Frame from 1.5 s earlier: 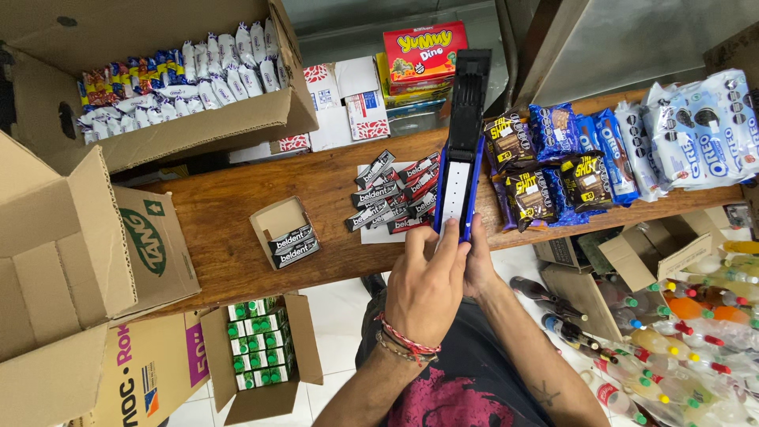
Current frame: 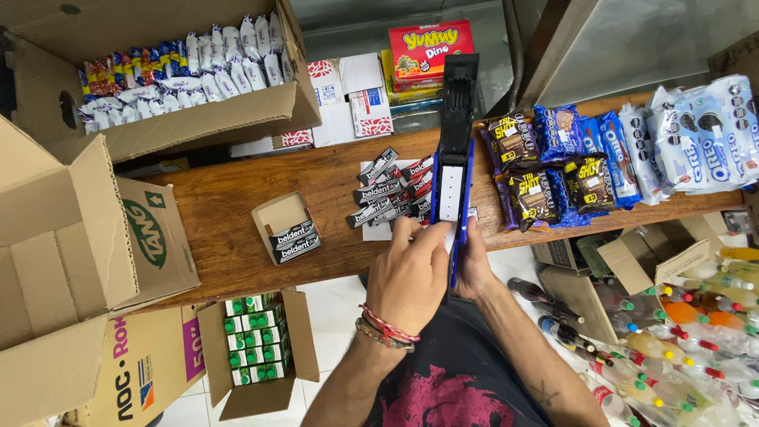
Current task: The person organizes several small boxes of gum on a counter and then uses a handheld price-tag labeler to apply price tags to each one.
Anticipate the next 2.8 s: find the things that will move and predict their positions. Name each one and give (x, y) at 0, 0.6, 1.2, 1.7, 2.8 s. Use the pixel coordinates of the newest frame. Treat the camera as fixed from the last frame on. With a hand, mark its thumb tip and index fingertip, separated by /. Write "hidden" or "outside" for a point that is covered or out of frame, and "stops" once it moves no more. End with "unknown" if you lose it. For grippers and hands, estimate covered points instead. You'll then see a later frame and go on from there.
blue and black price-tag labeler: (452, 187) (474, 191) (472, 195) (468, 197) (480, 194)
left hand: (441, 242)/(449, 228) (441, 248)/(458, 228) (464, 241)/(462, 235) (460, 246)/(459, 238) (490, 214)/(491, 197)
right hand: (474, 206)/(429, 225) (497, 208)/(437, 229) (494, 198)/(441, 222) (491, 206)/(443, 227) (496, 213)/(446, 215)

